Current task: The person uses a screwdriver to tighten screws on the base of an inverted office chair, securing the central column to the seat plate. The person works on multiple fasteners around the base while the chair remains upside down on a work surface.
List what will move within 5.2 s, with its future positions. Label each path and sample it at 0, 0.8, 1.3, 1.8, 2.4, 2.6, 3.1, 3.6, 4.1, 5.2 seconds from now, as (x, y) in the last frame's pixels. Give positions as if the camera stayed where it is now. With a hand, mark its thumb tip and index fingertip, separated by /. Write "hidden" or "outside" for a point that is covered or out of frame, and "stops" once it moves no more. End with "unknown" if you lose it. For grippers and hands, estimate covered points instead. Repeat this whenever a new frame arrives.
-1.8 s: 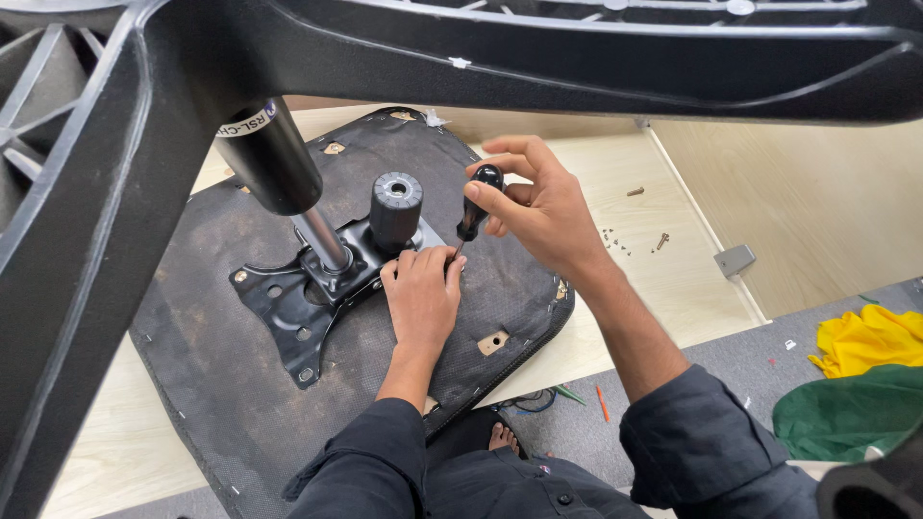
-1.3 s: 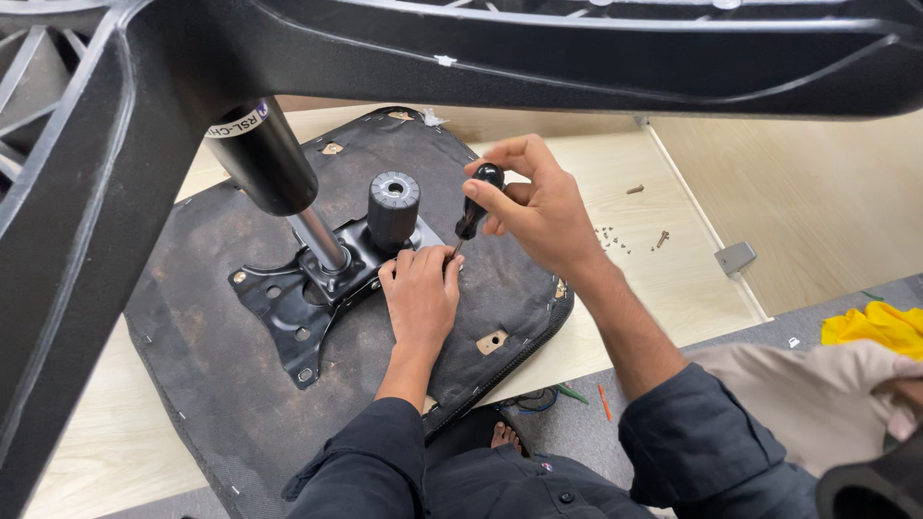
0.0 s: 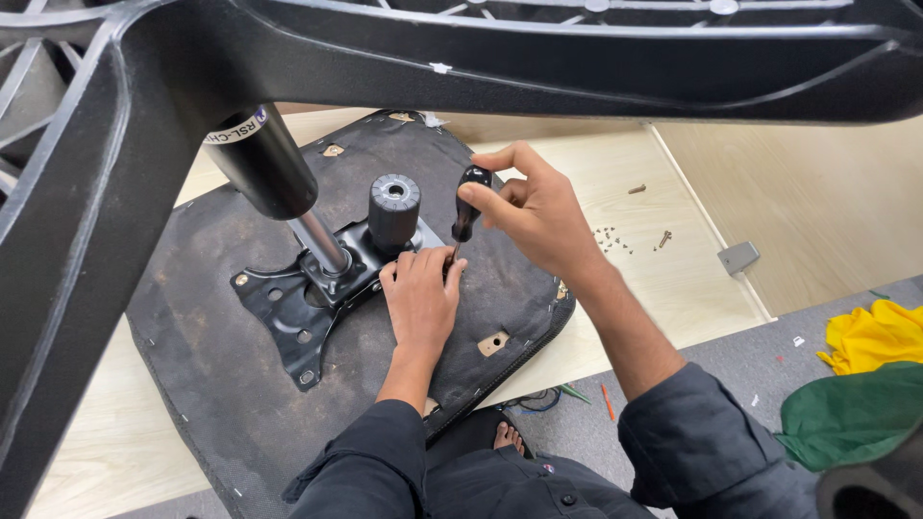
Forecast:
black-handled screwdriver: (466, 215) (472, 213) (472, 218) (474, 220) (480, 218) (475, 221) (485, 220) (490, 218) (493, 213) (475, 225)
right hand: (470, 195)/(478, 174) (481, 184)/(474, 146) (468, 199)/(473, 145) (453, 204)/(485, 179) (469, 204)/(476, 172) (470, 213)/(467, 180) (481, 202)/(491, 174) (497, 202)/(481, 169) (487, 200)/(501, 170) (481, 230)/(486, 205)

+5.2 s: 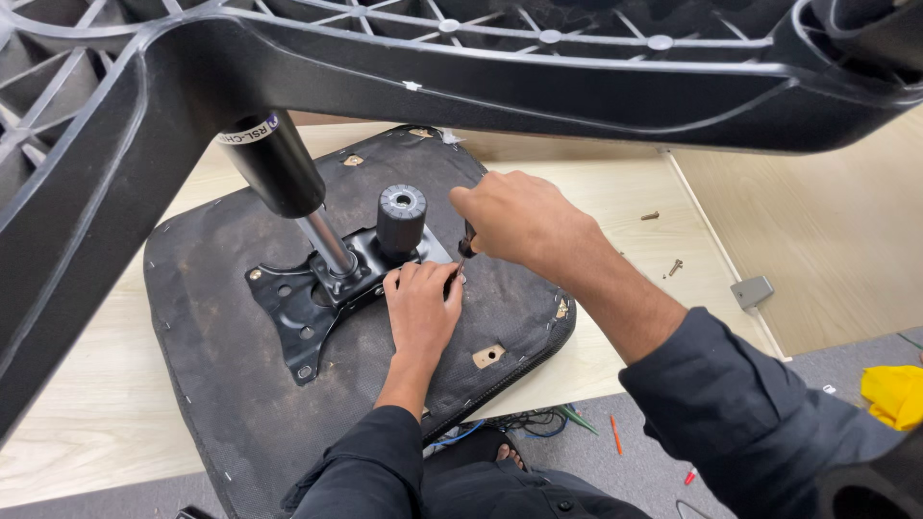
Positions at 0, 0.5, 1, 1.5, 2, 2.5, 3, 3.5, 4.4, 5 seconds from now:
black-handled screwdriver: (469, 239) (482, 240) (464, 254) (470, 243) (472, 245) (469, 255) (462, 256) (476, 258) (455, 281) (410, 238)
left hand: (461, 279)/(453, 268) (461, 275)/(455, 266) (459, 273)/(453, 266) (457, 273)/(453, 265) (459, 273)/(456, 264) (457, 274)/(455, 264) (455, 279)/(453, 270) (457, 281)/(454, 270) (409, 303)/(400, 294) (396, 268)/(386, 260)
right hand: (474, 245)/(480, 221) (483, 242)/(515, 224) (469, 247)/(491, 233) (482, 243)/(492, 228) (499, 261)/(501, 237) (485, 239)/(492, 228) (481, 261)/(488, 243) (481, 256)/(507, 248) (450, 290)/(460, 253) (402, 236)/(416, 187)

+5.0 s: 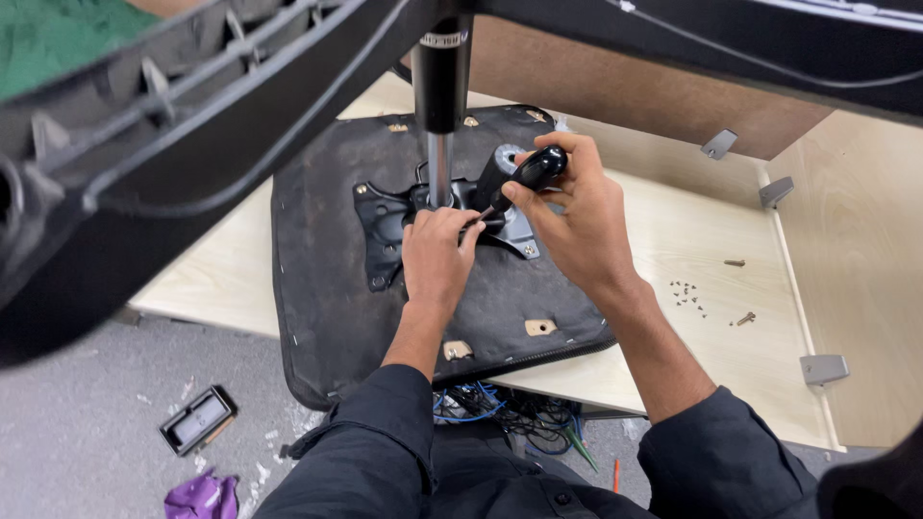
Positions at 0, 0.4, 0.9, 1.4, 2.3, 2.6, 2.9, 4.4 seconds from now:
black-handled screwdriver: (516, 187) (519, 178) (501, 177) (496, 182) (521, 167) (520, 178) (525, 212) (543, 206)
left hand: (481, 226)/(474, 217) (484, 222)/(477, 213) (475, 233)/(467, 225) (477, 234)/(466, 224) (479, 240)/(466, 226) (464, 227)/(433, 203) (459, 224)/(427, 195) (463, 229)/(432, 193)
right hand: (511, 184)/(537, 144) (512, 177)/(541, 130) (500, 169)/(525, 125) (505, 165)/(505, 124) (486, 145)/(500, 138) (504, 173)/(514, 142) (515, 218)/(535, 162) (507, 210)/(536, 164)

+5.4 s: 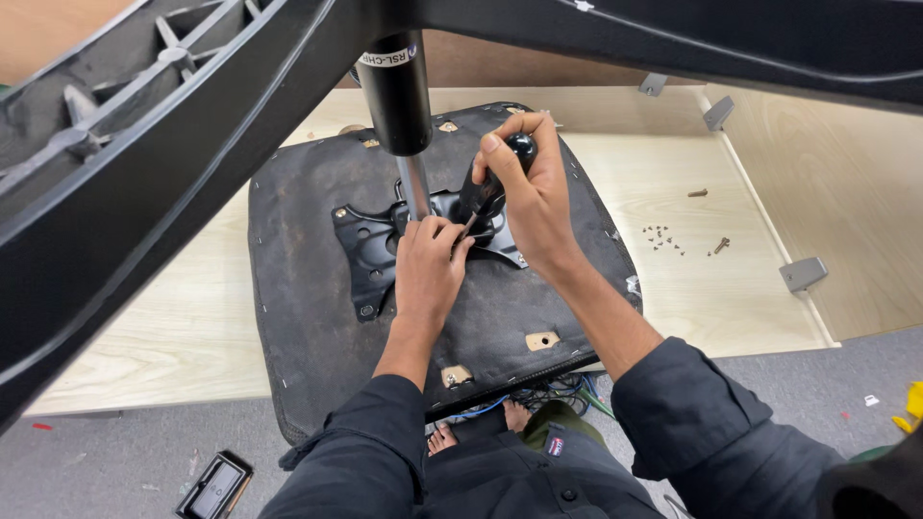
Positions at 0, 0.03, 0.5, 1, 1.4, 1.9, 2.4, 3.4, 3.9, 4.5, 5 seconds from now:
black-handled screwdriver: (493, 187) (494, 188) (496, 188) (484, 186) (481, 184) (482, 186) (486, 187) (479, 188) stops
right hand: (491, 141)/(501, 139) (492, 142)/(501, 140) (509, 150)/(501, 138) (490, 144)/(481, 130) (508, 145)/(481, 132) (510, 158)/(481, 137) (506, 161)/(488, 137) (499, 155)/(484, 140) (482, 155)/(482, 141) (492, 149)/(476, 138) (486, 148)/(473, 138)

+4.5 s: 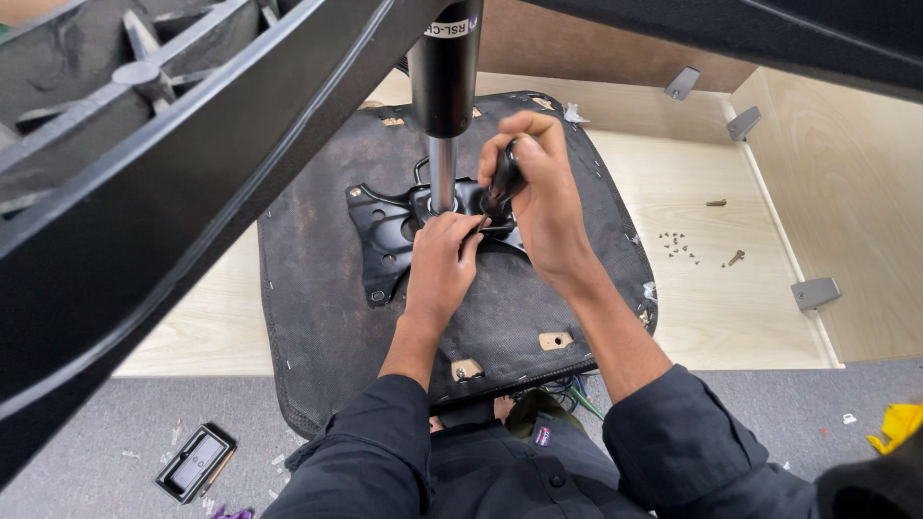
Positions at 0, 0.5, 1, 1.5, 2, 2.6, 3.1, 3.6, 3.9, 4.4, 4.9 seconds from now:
right hand: (525, 145)/(508, 131) (519, 142)/(504, 131) (512, 136)/(519, 128) (508, 145)/(513, 138) (518, 137)/(500, 133) (518, 144)/(508, 138) (524, 140)/(505, 134) (532, 138)/(502, 141) (522, 139)/(522, 135) (513, 145)/(517, 141) (498, 145)/(506, 139)

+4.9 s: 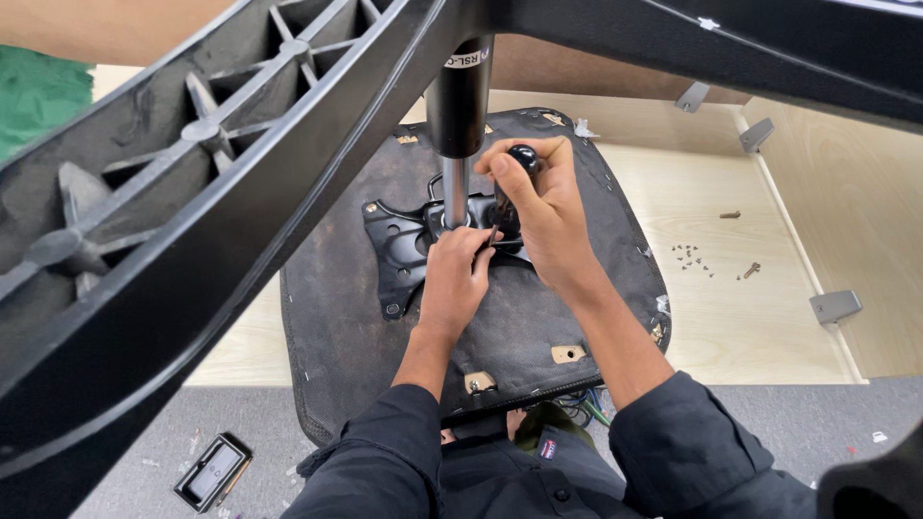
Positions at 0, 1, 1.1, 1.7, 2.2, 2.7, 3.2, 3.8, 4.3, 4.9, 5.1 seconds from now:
right hand: (508, 160)/(515, 153) (547, 155)/(514, 148) (531, 155)/(502, 159) (538, 154)/(507, 149) (533, 157)/(500, 154) (529, 163)/(497, 147) (520, 158)/(518, 154) (512, 163)/(513, 155) (510, 166)/(504, 151) (511, 165)/(508, 152) (536, 163)/(503, 141)

